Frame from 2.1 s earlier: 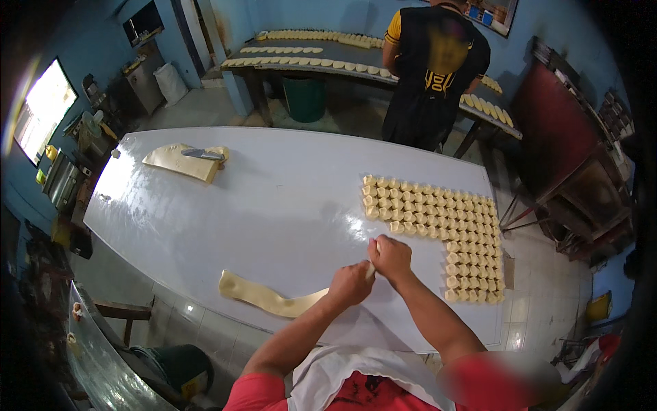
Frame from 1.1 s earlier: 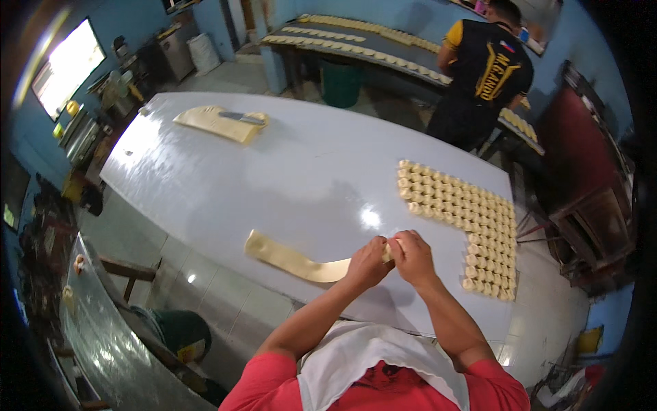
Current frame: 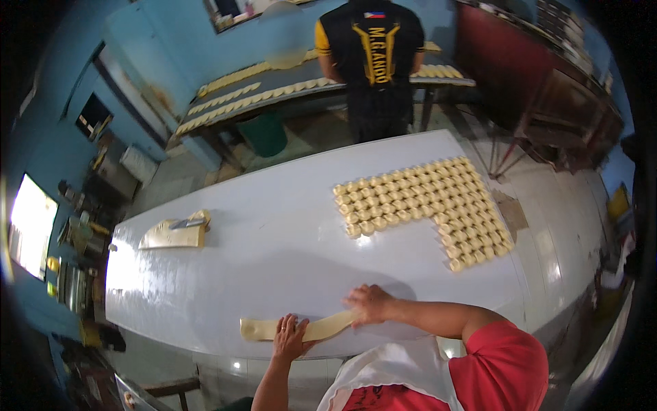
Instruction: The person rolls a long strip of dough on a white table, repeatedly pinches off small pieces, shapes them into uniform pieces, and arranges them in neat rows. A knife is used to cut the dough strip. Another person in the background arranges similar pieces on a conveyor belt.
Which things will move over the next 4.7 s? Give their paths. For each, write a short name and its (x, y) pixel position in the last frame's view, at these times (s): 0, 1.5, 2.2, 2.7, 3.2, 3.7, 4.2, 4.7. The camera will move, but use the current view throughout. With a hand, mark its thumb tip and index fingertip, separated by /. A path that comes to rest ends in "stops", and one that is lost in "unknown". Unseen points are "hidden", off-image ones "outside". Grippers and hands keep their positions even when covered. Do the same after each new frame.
long dough strip: (306, 331) (368, 334) (361, 330) (365, 326) (359, 334) (360, 329) (348, 335) (343, 339)
small dough piece: hidden hidden hidden hidden (443, 299) (438, 265) (430, 224) (433, 223)
left hand: (317, 339)/(305, 319) (347, 333)/(340, 314) (298, 319)/(287, 303) (311, 353)/(302, 339) (439, 312)/(436, 294) (432, 282)/(428, 277) (431, 288)/(427, 284) (420, 298)/(409, 285)
right hand: (352, 310)/(349, 294) (383, 341)/(380, 318) (410, 319)/(406, 297) (445, 321)/(449, 303) (444, 306)/(447, 294) (429, 260)/(436, 259) (429, 232)/(430, 220) (417, 282)/(416, 270)

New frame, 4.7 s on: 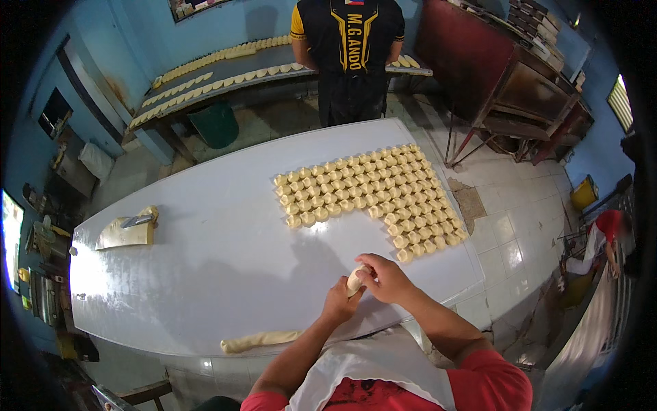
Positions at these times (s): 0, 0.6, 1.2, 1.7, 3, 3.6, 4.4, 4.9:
long dough strip: (287, 336) (292, 329) (289, 337) (286, 337) (284, 342) (285, 350) (280, 343) (302, 341)
small dough piece: (360, 272) (373, 247) (381, 226) stops
small dough piece: hidden hidden hidden (357, 280) (388, 239) stops
small dough piece: hidden hidden hidden hidden (354, 295) (388, 257) (393, 250) (393, 250)
small dough piece: hidden hidden hidden hidden hidden hidden (342, 296) (384, 268)
left hand: (366, 291)/(354, 279) (377, 300)/(377, 286) (368, 286)/(344, 255) (358, 289)/(350, 279) (353, 299)/(346, 288) (380, 314)/(379, 304) (346, 311)/(334, 296) (374, 330)/(376, 322)
right hand: (358, 277)/(358, 264) (366, 248)/(378, 248) (361, 277)/(360, 265) (346, 280)/(355, 274) (351, 287)/(353, 282) (374, 264)/(385, 254) (341, 298)/(345, 292) (372, 274)/(382, 270)

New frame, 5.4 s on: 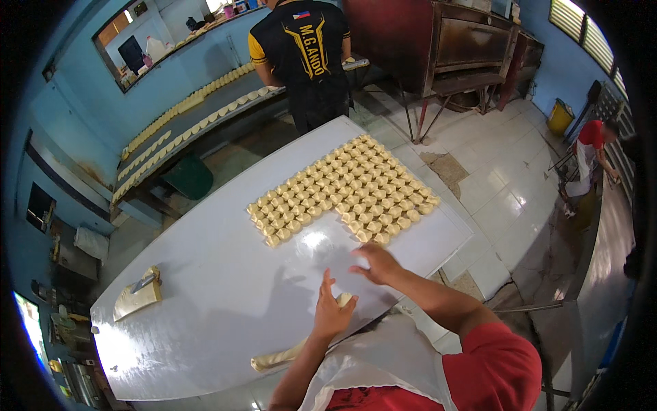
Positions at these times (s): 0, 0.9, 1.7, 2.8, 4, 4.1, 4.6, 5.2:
long dough strip: (291, 354) (269, 351) (289, 339) (293, 330) (293, 332) (302, 331) stops
small dough piece: hidden (327, 241) (335, 213) (335, 213) (335, 213) (335, 213) hidden hidden
small dough piece: hidden hidden hidden hidden (314, 265) (313, 248) (313, 229) (308, 228)
left hand: (353, 295)/(331, 274) (338, 285)/(337, 281) (341, 287)/(309, 266) (338, 281)/(334, 282) (330, 283)/(324, 278) (341, 288)/(337, 281) (338, 286)/(332, 284) (334, 284)/(322, 278)
right hand: (355, 268)/(354, 258) (323, 244)/(333, 243) (326, 290)/(324, 285) (325, 230)/(325, 221) (309, 266)/(317, 258) (312, 255)/(321, 245) (319, 235)/(315, 224) (313, 283)/(310, 270)

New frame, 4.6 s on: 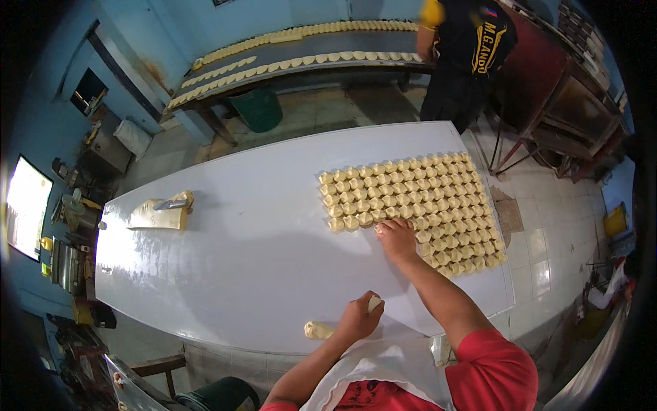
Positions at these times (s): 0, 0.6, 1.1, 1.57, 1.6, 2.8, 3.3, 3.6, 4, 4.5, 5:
long dough strip: (326, 330) (326, 330) (317, 328) (326, 324) (325, 324) (340, 304) (329, 314) (325, 312) (351, 306) (343, 319) (350, 315)
small dough piece: hidden (366, 290) (367, 256) (367, 233) (366, 233) hidden (367, 234) (367, 234) (367, 234) hidden hidden
small dough piece: hidden hidden hidden hidden hidden hidden hidden (349, 288) (345, 261) (339, 238) (337, 239)
left hand: (383, 303)/(377, 297) (377, 297)/(367, 286) (373, 294)/(372, 288) (374, 294)/(364, 279) (375, 293)/(359, 274) (351, 300)/(347, 300) (371, 296)/(341, 269) (363, 297)/(348, 286) (362, 313)/(361, 303) (354, 316)/(331, 289) (376, 321)/(358, 300)
right hand: (380, 236)/(380, 223) (362, 295)/(365, 279) (358, 257)/(371, 252) (369, 238)/(370, 223) (368, 240)/(369, 226) (349, 255)/(356, 238) (354, 294)/(353, 288) (343, 289)/(350, 279) (338, 268)/(350, 256) (338, 247)/(338, 233) (353, 318)/(353, 307)

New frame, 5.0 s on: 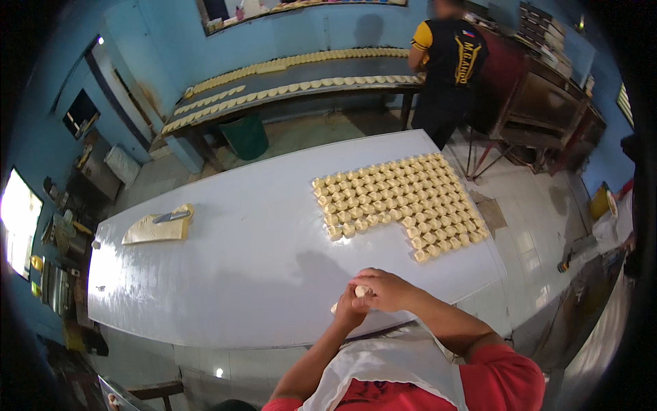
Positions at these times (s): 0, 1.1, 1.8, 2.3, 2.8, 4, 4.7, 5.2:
long dough strip: (354, 297) (385, 274) (374, 289) (393, 291) (376, 291) (389, 298) (375, 308) (404, 335)
small dough piece: (362, 291) (395, 227) (401, 224) (401, 224) hidden hidden hidden hidden
small dough piece: hidden hidden (381, 275) (397, 252) (401, 236) stops
small dough piece: hidden hidden hidden hidden hidden hidden (381, 295) (407, 271)
left hand: (378, 304)/(359, 286) (400, 280)/(397, 280) (386, 294)/(371, 281) (404, 298)/(403, 293) (387, 293)/(364, 263) (399, 299)/(393, 296) (383, 307)/(376, 296) (398, 332)/(402, 321)
right hand: (359, 294)/(356, 285) (391, 240)/(396, 230) (379, 278)/(380, 271) (386, 258)/(399, 253) (396, 249)/(398, 238) (401, 256)/(403, 248) (381, 296)/(383, 288) (394, 276)/(405, 273)

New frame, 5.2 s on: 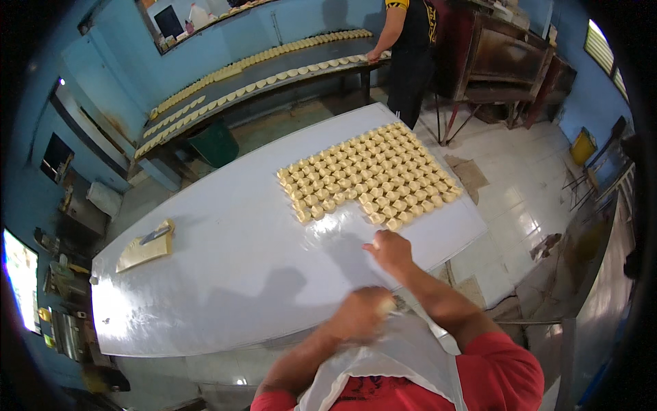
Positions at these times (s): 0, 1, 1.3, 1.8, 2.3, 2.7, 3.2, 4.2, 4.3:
long dough strip: (384, 305) (317, 269) (331, 299) (342, 273) (383, 272) (342, 266) (341, 278) (362, 278) (351, 273)
small dough piece: hidden hidden hidden hidden hidden hidden (344, 270) (360, 224) (360, 222)
left hand: (378, 303)/(379, 291) (324, 245)/(300, 236) (345, 309)/(328, 291) (346, 269)/(342, 260) (374, 264)/(374, 255) (353, 263)/(333, 242) (347, 288)/(342, 284) (361, 277)/(360, 276) (359, 275)/(357, 275)
right hand: (366, 249)/(377, 244) (366, 270)/(362, 257) (342, 297)/(334, 286) (332, 258)/(340, 253) (349, 225)/(359, 217) (353, 214)/(353, 202) (339, 270)/(337, 263) (353, 233)/(359, 225) (356, 230)/(359, 220)

